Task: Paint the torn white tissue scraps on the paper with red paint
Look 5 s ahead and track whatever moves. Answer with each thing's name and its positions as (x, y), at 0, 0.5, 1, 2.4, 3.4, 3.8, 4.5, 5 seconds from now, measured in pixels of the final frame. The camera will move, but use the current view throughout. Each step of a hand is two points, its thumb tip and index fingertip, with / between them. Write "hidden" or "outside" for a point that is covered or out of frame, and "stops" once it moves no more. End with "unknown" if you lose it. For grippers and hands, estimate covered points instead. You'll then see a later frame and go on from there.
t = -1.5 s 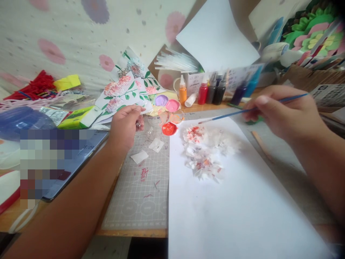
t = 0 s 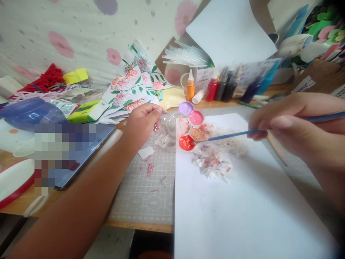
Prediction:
blue-handled paintbrush: (264, 129) (264, 139) (273, 115) (275, 100) (274, 105) (278, 101) (280, 98) (269, 102)
clear plastic paint palette: (177, 127) (178, 129) (175, 126) (167, 117) stops
left hand: (160, 110)/(165, 114) (162, 112)/(166, 116) (158, 111)/(163, 115) (149, 109)/(152, 110) stops
right hand: (267, 120)/(259, 132) (256, 132)/(259, 147) (305, 93)/(292, 112) (277, 79)/(281, 95) (287, 83)/(275, 104) (292, 78)/(280, 99) (294, 79)/(279, 99) (285, 81)/(270, 99)

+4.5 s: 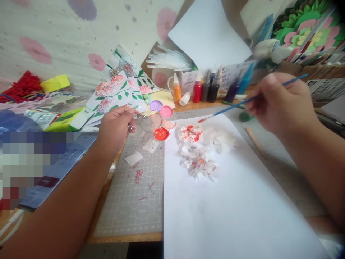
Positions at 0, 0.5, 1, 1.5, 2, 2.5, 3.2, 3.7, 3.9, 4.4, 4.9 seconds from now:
blue-handled paintbrush: (252, 99) (244, 103) (239, 108) (237, 112) (254, 103) (242, 112) (240, 116) (225, 122) (240, 114) (234, 115) (243, 115)
right hand: (259, 82)/(252, 100) (253, 84)/(245, 100) (247, 90)/(240, 107) (244, 97)/(238, 113) (260, 85)/(248, 105) (249, 97)/(240, 116) (241, 103)/(236, 119) (229, 114)/(225, 124) (235, 108)/(231, 120) (235, 108)/(228, 120) (242, 104)/(237, 121)

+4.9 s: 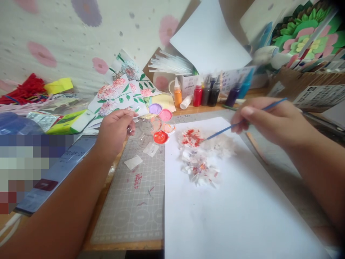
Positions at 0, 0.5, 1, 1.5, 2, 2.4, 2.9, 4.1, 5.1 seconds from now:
blue-handled paintbrush: (243, 121) (243, 113) (222, 125) (235, 115) (232, 117) (229, 123) (223, 129) (238, 124) (220, 137)
clear plastic paint palette: (154, 124) (153, 124) (155, 125) (153, 124) (153, 125) (154, 126) (154, 125) (153, 125) (162, 133)
left hand: (134, 114)/(135, 118) (134, 115)/(135, 118) (134, 115)/(136, 118) (134, 115)/(135, 117) (133, 116)/(136, 117) (134, 115)/(137, 118) (135, 114)/(137, 118) (134, 116)/(136, 119) (143, 119)/(147, 122)
right hand: (242, 110)/(237, 126) (244, 104)/(235, 118) (226, 114)/(221, 126) (230, 110)/(224, 123) (230, 111)/(223, 124) (230, 113)/(225, 126) (223, 123)/(218, 132) (239, 113)/(232, 126) (217, 137)/(219, 140)

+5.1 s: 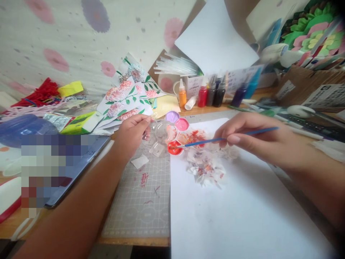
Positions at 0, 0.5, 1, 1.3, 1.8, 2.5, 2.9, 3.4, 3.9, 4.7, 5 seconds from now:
blue-handled paintbrush: (226, 137) (221, 137) (219, 132) (218, 136) (244, 115) (237, 122) (235, 123) (239, 119) (242, 118) (243, 119) (245, 118)
clear plastic paint palette: (167, 133) (166, 132) (165, 131) (166, 133) (163, 129) (161, 124) stops
left hand: (149, 120)/(153, 123) (148, 119)/(151, 122) (147, 119)/(150, 122) (147, 119)/(152, 122) (144, 117)/(147, 121) (142, 116)/(145, 119) stops
right hand: (223, 138)/(225, 141) (222, 134)/(223, 139) (224, 126)/(225, 131) (222, 131)/(222, 138) (249, 108)/(251, 112) (240, 120)/(241, 122) (238, 122)/(240, 124) (242, 119)/(241, 119) (251, 115)/(248, 116) stops

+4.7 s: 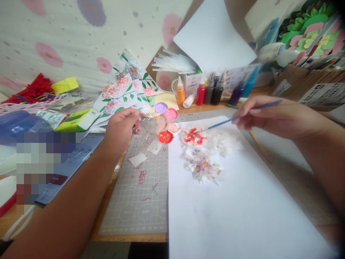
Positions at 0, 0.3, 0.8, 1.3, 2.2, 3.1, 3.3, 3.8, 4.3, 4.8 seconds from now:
blue-handled paintbrush: (240, 117) (242, 115) (234, 121) (236, 114) (237, 120) (243, 106) (243, 113) (250, 108) (242, 114) (242, 113)
right hand: (249, 114)/(244, 116) (248, 113)/(244, 116) (242, 115)/(239, 117) (241, 112)/(238, 115) (243, 114)/(242, 116) (256, 105)/(253, 106) (252, 109)/(249, 110) (260, 106)/(254, 106) (248, 112)/(241, 115) (250, 110)/(244, 113)

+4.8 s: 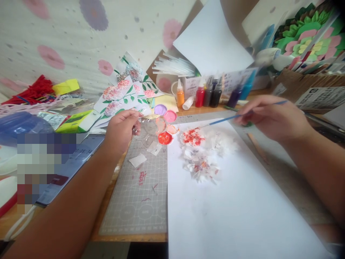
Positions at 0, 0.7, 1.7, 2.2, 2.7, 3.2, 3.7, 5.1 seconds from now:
blue-handled paintbrush: (240, 116) (241, 112) (244, 116) (233, 121) (241, 118) (232, 121) (235, 120) (232, 111)
left hand: (139, 116)/(142, 118) (139, 115)/(141, 118) (139, 115)/(141, 118) (139, 116)/(141, 118) (140, 115)/(143, 118) (140, 116)/(144, 118) (139, 115)/(143, 117) (145, 118)/(148, 120)
right hand: (247, 113)/(242, 115) (247, 107)/(247, 108) (246, 110)/(245, 114) (238, 115)/(235, 119) (244, 113)/(242, 116) (235, 119)/(229, 123) (240, 118)/(234, 120) (248, 110)/(242, 110)

